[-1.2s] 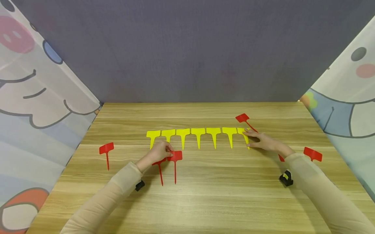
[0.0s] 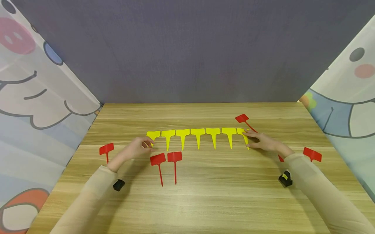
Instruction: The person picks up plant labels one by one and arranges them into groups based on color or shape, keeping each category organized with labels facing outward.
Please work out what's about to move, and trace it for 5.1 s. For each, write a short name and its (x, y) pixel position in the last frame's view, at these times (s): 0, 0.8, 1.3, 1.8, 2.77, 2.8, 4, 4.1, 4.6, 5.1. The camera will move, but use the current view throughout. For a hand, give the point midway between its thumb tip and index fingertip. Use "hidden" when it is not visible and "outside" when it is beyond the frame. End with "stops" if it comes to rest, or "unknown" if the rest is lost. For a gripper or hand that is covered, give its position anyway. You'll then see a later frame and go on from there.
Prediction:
left hand: (150, 150) (125, 150) (113, 149) (105, 148) (104, 148) (104, 148) (102, 151) stops

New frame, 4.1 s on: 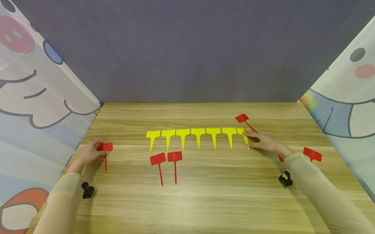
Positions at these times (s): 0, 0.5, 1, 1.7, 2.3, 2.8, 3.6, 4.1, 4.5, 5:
red T-shaped plant label: (105, 152) (105, 152) (105, 152) (111, 150) (124, 145) (136, 142) (158, 141) (172, 142) (180, 145) (185, 151)
left hand: (101, 150) (102, 150) (100, 149) (104, 144) (118, 138) (130, 136) (154, 134) (170, 136) (178, 138) (185, 145)

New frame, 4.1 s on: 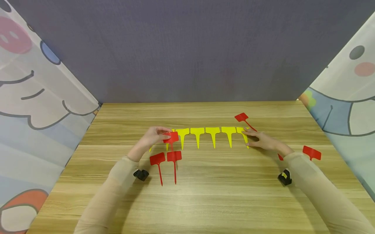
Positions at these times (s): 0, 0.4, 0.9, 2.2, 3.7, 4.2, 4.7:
red T-shaped plant label: (172, 142) (180, 145) (185, 151) (189, 158) stops
left hand: (169, 136) (178, 138) (184, 145) (190, 152) (192, 154) (184, 155) (169, 157)

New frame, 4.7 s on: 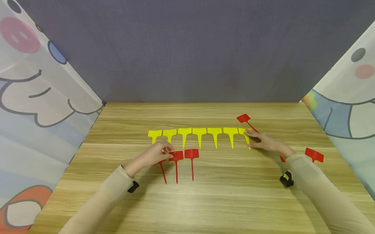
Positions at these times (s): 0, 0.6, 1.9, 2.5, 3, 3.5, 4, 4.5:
left hand: (171, 156) (163, 160) (163, 171) stops

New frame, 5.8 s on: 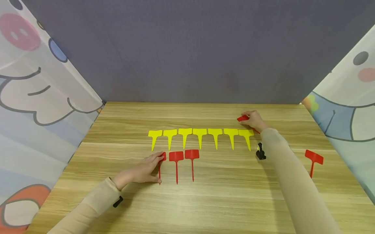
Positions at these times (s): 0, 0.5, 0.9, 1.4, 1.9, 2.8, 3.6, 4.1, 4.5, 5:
red T-shaped plant label: (247, 121) (246, 121) (246, 121) (246, 121) (247, 121) (245, 121) (237, 131) (230, 139) (225, 144) (218, 151)
right hand: (243, 118) (244, 118) (243, 119) (243, 118) (245, 116) (249, 113) (240, 124) (234, 132) (230, 138) (224, 145)

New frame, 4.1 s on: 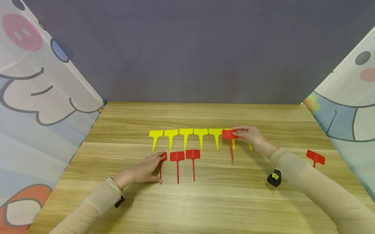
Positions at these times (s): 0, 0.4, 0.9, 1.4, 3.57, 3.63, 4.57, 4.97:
red T-shaped plant label: (231, 139) (226, 144) (219, 151) (213, 156) (210, 158) stops
right hand: (235, 132) (231, 138) (224, 145) (218, 150) (213, 155) (213, 155) (220, 156) (228, 155)

